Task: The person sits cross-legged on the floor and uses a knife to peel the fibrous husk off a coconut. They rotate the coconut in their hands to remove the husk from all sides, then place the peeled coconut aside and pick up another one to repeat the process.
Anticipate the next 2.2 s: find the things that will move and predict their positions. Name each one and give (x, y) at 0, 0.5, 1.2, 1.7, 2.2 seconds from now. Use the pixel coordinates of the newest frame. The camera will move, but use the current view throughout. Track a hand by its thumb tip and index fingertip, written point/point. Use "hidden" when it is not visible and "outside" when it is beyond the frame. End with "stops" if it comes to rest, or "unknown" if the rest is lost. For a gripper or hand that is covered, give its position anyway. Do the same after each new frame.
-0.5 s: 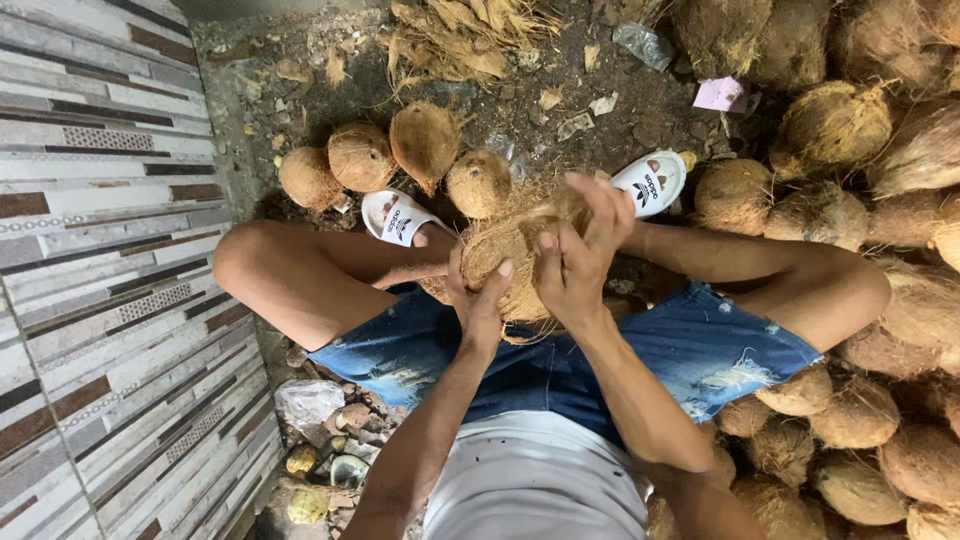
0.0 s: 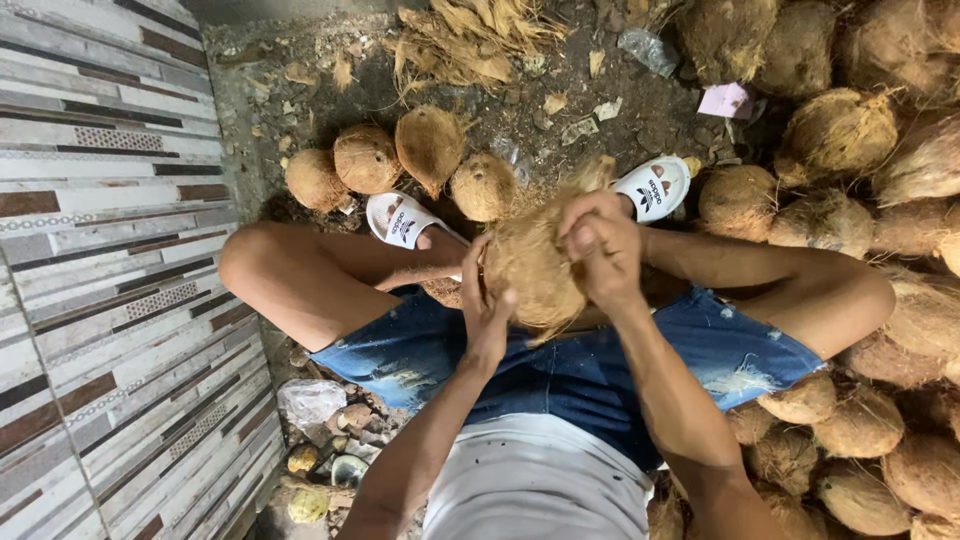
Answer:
fibrous brown coconut: (537, 270) (554, 307) (546, 283) (534, 263) (538, 274)
left hand: (523, 291)/(486, 237) (501, 265)/(558, 276) (535, 226)/(555, 220) (500, 198)/(523, 213) (508, 201)/(488, 225)
right hand: (586, 239)/(573, 267) (613, 239)/(592, 280) (549, 269)/(550, 306) (609, 272)/(593, 237) (548, 282)/(529, 272)

